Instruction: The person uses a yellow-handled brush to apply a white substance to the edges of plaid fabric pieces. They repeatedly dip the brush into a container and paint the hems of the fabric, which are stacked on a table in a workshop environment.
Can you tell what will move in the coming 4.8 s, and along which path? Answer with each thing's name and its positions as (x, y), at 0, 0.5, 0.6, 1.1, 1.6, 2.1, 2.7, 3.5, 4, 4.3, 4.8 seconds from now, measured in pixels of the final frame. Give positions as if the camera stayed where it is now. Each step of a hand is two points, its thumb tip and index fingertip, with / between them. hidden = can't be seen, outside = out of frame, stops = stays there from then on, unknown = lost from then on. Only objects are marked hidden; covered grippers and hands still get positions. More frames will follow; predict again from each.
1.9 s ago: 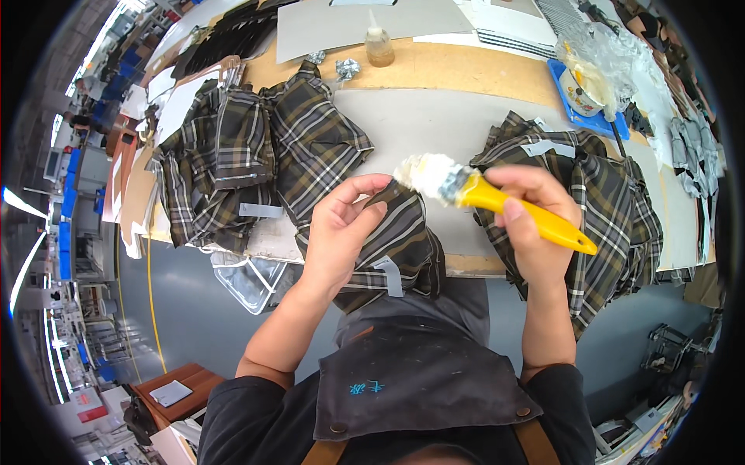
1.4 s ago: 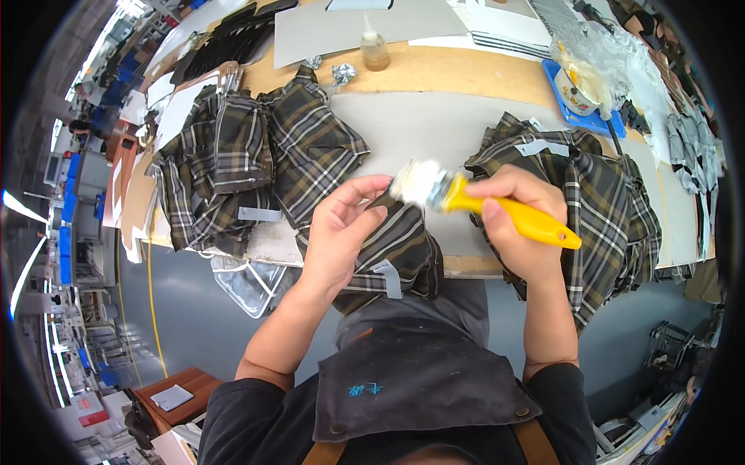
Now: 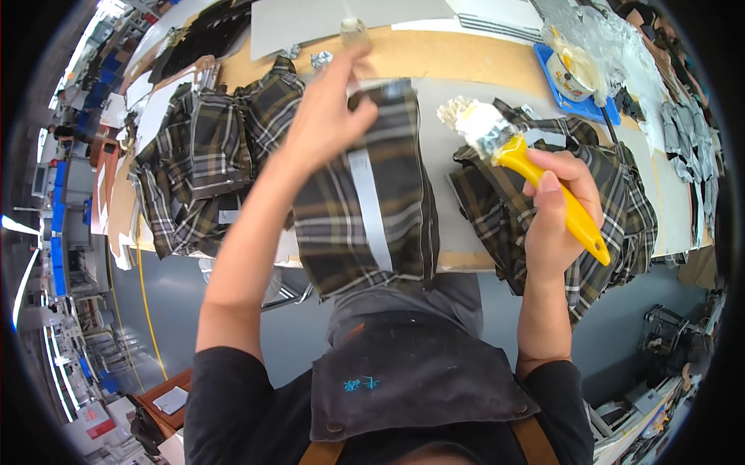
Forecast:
yellow-handled brush: (520, 162) (475, 206) (458, 222) (461, 238) (481, 184) (464, 247) (501, 257) (456, 274) (451, 249) (187, 306) (334, 216)
plaid fabric piece with pale strip: (367, 198) (372, 203) (369, 203) (369, 305) (353, 274) (356, 276) (362, 281) (366, 287) (322, 286) (205, 363) (314, 363)
left hand: (361, 101)/(369, 51) (403, 290)/(405, 277) (399, 283)/(406, 272) (326, 287)/(333, 286) (343, 212)/(359, 195) (335, 230)/(366, 200) (336, 244)/(375, 204) (338, 244)/(384, 193) (265, 258)/(307, 183) (197, 354)/(132, 264) (307, 316)/(278, 238)
right hand: (542, 170)/(534, 152) (469, 234)/(467, 214) (449, 254)/(450, 240) (403, 302)/(454, 299) (506, 234)/(493, 159) (501, 261)/(477, 224) (510, 262)/(500, 250) (466, 273)/(456, 272) (463, 260)/(445, 240) (218, 366)/(202, 341) (353, 284)/(357, 252)

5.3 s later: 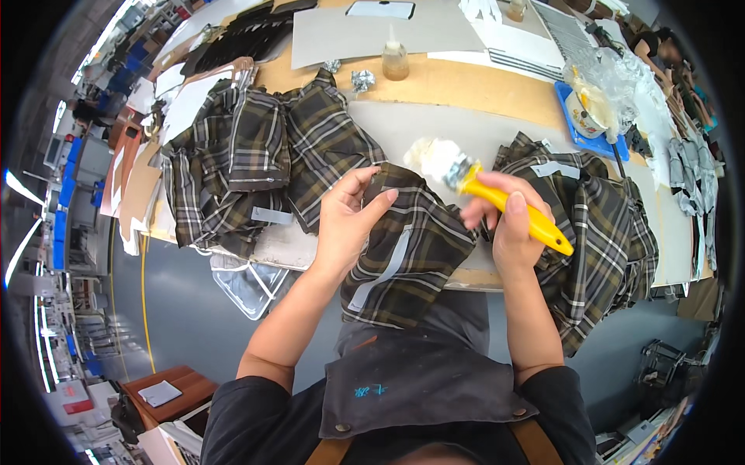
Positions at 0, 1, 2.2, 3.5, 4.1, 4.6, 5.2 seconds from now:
yellow-handled brush: (480, 188) (456, 201) (478, 200) (464, 182) (415, 323) (442, 332) (395, 387)
plaid fabric piece with pale strip: (405, 250) (402, 258) (403, 258) (397, 269) (361, 276) (392, 286) (392, 301)
left hand: (394, 195)/(385, 170) (382, 204)/(377, 175) (380, 214)/(378, 185) (376, 265)/(375, 228) (312, 278)/(296, 287) (311, 286)/(298, 296) (327, 286)/(316, 300)
right hand: (503, 189)/(478, 178) (473, 201)/(458, 198) (498, 191)/(475, 194) (426, 231)/(451, 219) (397, 355)/(394, 375) (535, 397)/(463, 314) (404, 427)/(396, 380)

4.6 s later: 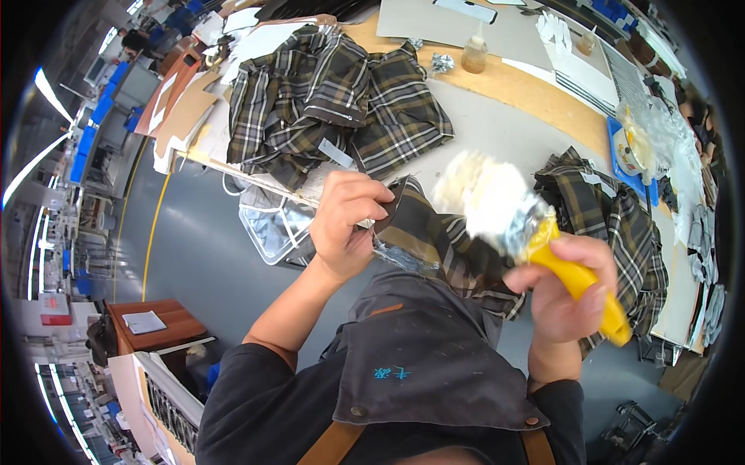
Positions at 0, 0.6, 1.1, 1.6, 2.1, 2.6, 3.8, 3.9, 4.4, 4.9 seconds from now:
yellow-handled brush: (538, 242) (519, 263) (550, 203) (709, 276) (677, 303) (713, 273) (491, 163) (493, 164) (501, 182) (512, 208)
plaid fabric piece with pale strip: (436, 250) (433, 263) (451, 239) (628, 253) (640, 264) (639, 226) stops
plaid fabric piece: (339, 81) (339, 81) (339, 81) (339, 81) (339, 81) (339, 81) (339, 81) (339, 81) (339, 81) (317, 29)
left hand: (384, 209)/(380, 207) (404, 211)/(401, 213) (411, 197)/(408, 171) (422, 150)/(412, 180) (457, 193)/(453, 194) (423, 170)/(426, 176) (440, 172)/(446, 171) (441, 169)/(445, 164) (418, 160)/(424, 153) (281, 22)/(283, 31)
right hand: (615, 301)/(550, 236) (538, 294)/(505, 272) (497, 253)/(538, 234) (695, 261)/(710, 266) (666, 291)/(679, 296) (704, 261)/(712, 263) (445, 184)/(486, 180) (446, 185)/(487, 180) (469, 196)/(495, 199) (488, 222)/(508, 221)

